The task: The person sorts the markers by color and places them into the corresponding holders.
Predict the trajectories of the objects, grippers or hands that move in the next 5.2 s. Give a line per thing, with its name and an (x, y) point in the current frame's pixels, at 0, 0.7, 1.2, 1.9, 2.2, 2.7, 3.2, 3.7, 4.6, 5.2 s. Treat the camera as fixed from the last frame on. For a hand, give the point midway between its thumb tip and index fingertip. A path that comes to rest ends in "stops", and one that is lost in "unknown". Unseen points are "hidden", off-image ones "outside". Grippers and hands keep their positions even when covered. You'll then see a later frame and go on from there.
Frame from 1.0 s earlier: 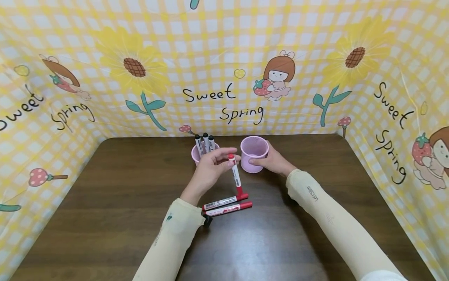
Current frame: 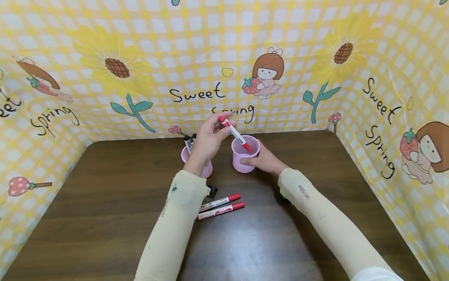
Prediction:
red-capped white marker: (236, 134) (240, 138) (243, 142) stops
left hand: (225, 121) (235, 126) (239, 132) (238, 133) (238, 133) (238, 130) (228, 127) (204, 169) (191, 205) (195, 200)

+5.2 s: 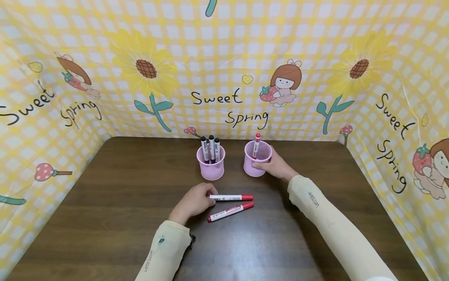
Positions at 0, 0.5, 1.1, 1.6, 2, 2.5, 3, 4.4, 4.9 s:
red-capped white marker: (230, 197) (231, 193) (241, 177) (243, 156) (248, 139) (248, 144) (249, 149) stops
left hand: (208, 198) (212, 190) (223, 169) (238, 142) (242, 125) (243, 132) (244, 139) (245, 139) (237, 143)

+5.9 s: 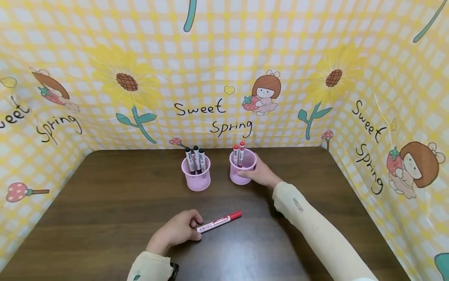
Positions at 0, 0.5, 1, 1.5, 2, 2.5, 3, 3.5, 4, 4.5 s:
red-capped white marker: (218, 222) (219, 220) (220, 213) (215, 209) (227, 171) (238, 153) (236, 158) stops
left hand: (194, 229) (197, 227) (200, 212) (205, 191) (218, 156) (226, 137) (228, 144) (231, 151) stops

